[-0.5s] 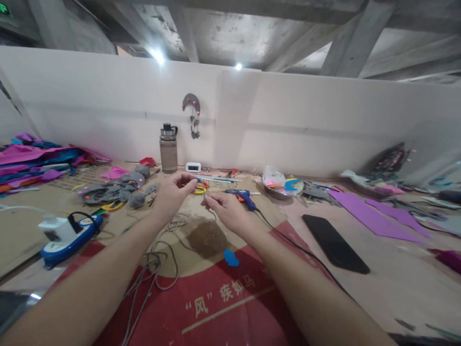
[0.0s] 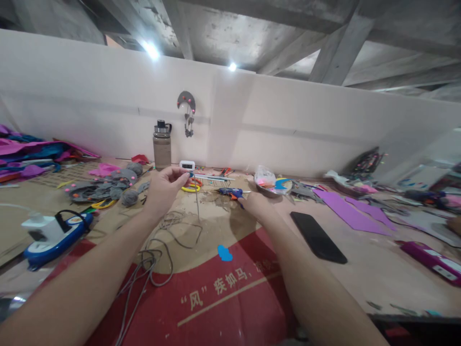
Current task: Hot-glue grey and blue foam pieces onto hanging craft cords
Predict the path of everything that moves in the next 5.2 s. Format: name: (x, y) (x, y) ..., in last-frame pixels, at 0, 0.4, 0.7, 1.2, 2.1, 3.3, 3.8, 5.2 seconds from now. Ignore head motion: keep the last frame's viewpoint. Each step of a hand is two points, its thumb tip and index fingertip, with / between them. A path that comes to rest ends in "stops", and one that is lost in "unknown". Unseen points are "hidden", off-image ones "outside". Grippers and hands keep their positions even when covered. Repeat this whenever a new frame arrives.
blue hot glue gun: (233, 193) (236, 179) (238, 167) (219, 173) (216, 177) hidden (227, 196) hidden
small blue foam piece: (191, 174) (196, 180) (187, 174) (181, 170) (183, 173) (187, 173) (197, 182) (207, 189)
grey craft cord: (160, 248) (161, 251) (162, 248) (157, 252) (156, 252) (157, 250) (159, 253) (159, 262)
left hand: (189, 174)/(188, 173) (196, 180)/(194, 179) (186, 174)/(184, 174) (179, 169)/(179, 169) (182, 172)/(182, 172) (185, 172)/(183, 172) (193, 184)/(195, 181) (208, 189)/(205, 190)

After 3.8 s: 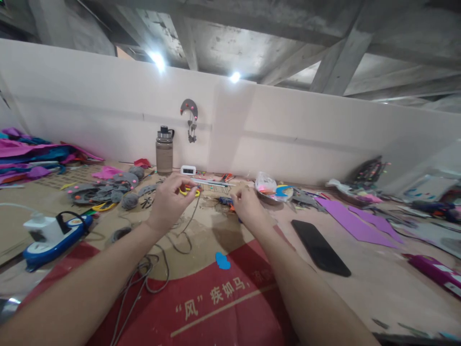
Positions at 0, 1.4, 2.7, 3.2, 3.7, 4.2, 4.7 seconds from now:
blue hot glue gun: (228, 202) hidden (244, 206) stops
small blue foam piece: (197, 186) (207, 194) (208, 199) (206, 202) (206, 201) (209, 204) (209, 205)
grey craft cord: (157, 258) (156, 266) (154, 268) stops
left hand: (194, 188)/(195, 186) (208, 194)/(205, 195) (208, 198)/(209, 198) (203, 202)/(205, 203) (202, 201)/(203, 202) (207, 202)/(210, 203) (205, 205)/(208, 204)
right hand: (232, 196)/(236, 198) (211, 191)/(210, 194) (212, 195)/(212, 199) stops

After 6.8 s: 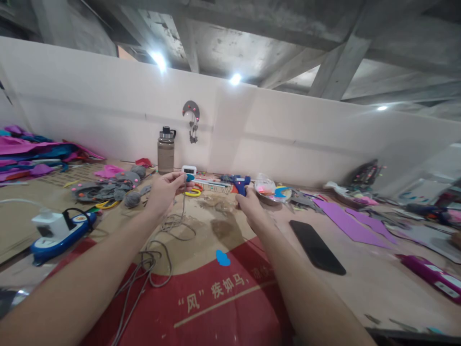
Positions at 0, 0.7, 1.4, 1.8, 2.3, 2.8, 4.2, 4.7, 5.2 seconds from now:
blue hot glue gun: (238, 183) (218, 182) (214, 185) (213, 186) (213, 186) (213, 187) (235, 200) (245, 209) (245, 209)
small blue foam piece: (190, 178) (187, 175) (188, 177) (187, 177) (188, 178) (188, 177) (193, 179) (203, 190) (206, 190)
grey craft cord: (158, 252) (157, 252) (157, 252) (156, 252) (157, 252) (157, 252) (158, 251) (156, 264) (157, 263)
left hand: (189, 175)/(188, 176) (186, 174)/(185, 175) (189, 175)/(187, 177) (187, 174)/(186, 175) (189, 174)/(188, 177) (188, 174)/(187, 177) (190, 178)/(191, 178) (199, 190)/(202, 189) (203, 189)/(203, 191)
right hand: (237, 197)/(235, 191) (217, 195)/(214, 189) (214, 198)/(211, 190) (215, 198)/(212, 192) (214, 198)/(211, 190) (215, 198)/(211, 190) (236, 206)/(240, 204) (203, 194)/(210, 192) (210, 193)/(210, 197)

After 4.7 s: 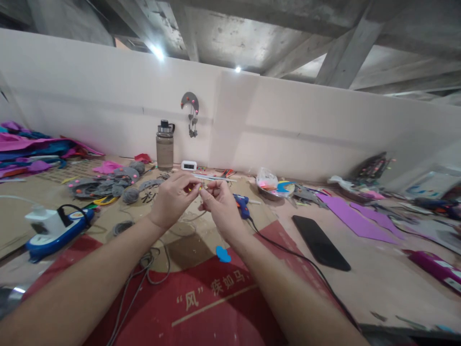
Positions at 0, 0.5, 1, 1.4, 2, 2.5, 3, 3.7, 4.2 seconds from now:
small blue foam piece: (202, 185) (204, 186) (206, 188) (205, 188) (205, 189) (208, 191) (207, 194) (206, 197) (207, 199)
left hand: (197, 185)/(201, 184) (201, 184)/(201, 187) (203, 185)/(203, 187) (202, 185)/(203, 188) (203, 186)/(203, 188) (206, 187)/(205, 192) (208, 188)/(208, 190) (207, 191)/(205, 196) (209, 197)/(209, 200)
right hand: (202, 189)/(209, 187) (208, 188)/(209, 192) (211, 188)/(212, 194) (211, 188)/(212, 194) (211, 186)/(211, 185) (214, 188)/(214, 191) (213, 191)/(213, 194) (212, 194)/(211, 197) (212, 196)/(212, 200)

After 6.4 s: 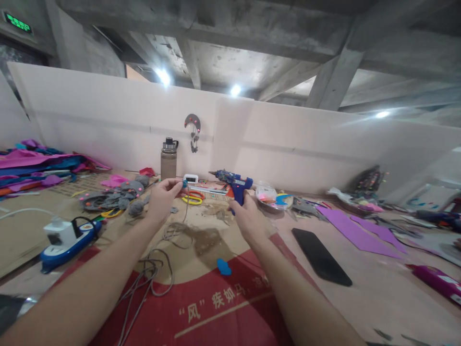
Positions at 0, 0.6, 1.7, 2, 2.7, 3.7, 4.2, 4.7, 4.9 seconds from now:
blue hot glue gun: hidden (217, 192) (214, 196) (214, 195) (227, 193) (245, 216) stops
small blue foam piece: (184, 184) (188, 185) (190, 187) (189, 186) (190, 186) (207, 199) (209, 203) (208, 205) (210, 207)
grey craft cord: (158, 261) (158, 261) (159, 260) (159, 261) (160, 260) (160, 270) stops
left hand: (184, 182)/(183, 183) (188, 183)/(187, 185) (189, 184)/(187, 185) (189, 184)/(187, 185) (189, 185)/(188, 185) (207, 199)/(205, 200) (209, 200)/(207, 202) (209, 200)/(209, 201) (212, 203)/(211, 202)

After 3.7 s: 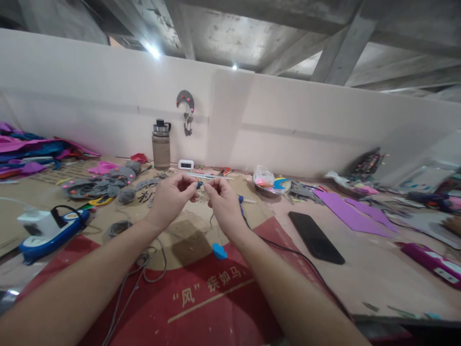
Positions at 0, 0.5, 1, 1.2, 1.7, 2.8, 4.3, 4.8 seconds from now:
blue hot glue gun: (241, 200) (241, 200) (241, 200) (241, 200) (241, 200) (227, 199) (207, 179) (207, 179)
small blue foam piece: (200, 185) (201, 188) (201, 191) (203, 193) (199, 188) (180, 168) stops
grey craft cord: (149, 259) (148, 260) (148, 260) (149, 260) (148, 261) (147, 251) stops
left hand: (199, 184)/(197, 185) (201, 185)/(199, 187) (201, 185)/(202, 187) (204, 188)/(204, 188) (199, 182)/(199, 185) (178, 165)/(178, 167) stops
right hand: (207, 184)/(208, 187) (208, 184)/(207, 187) (207, 185)/(206, 189) (208, 186)/(206, 190) (208, 189)/(206, 187) (232, 205)/(235, 208) (206, 194)/(204, 186) (206, 193)/(204, 187)

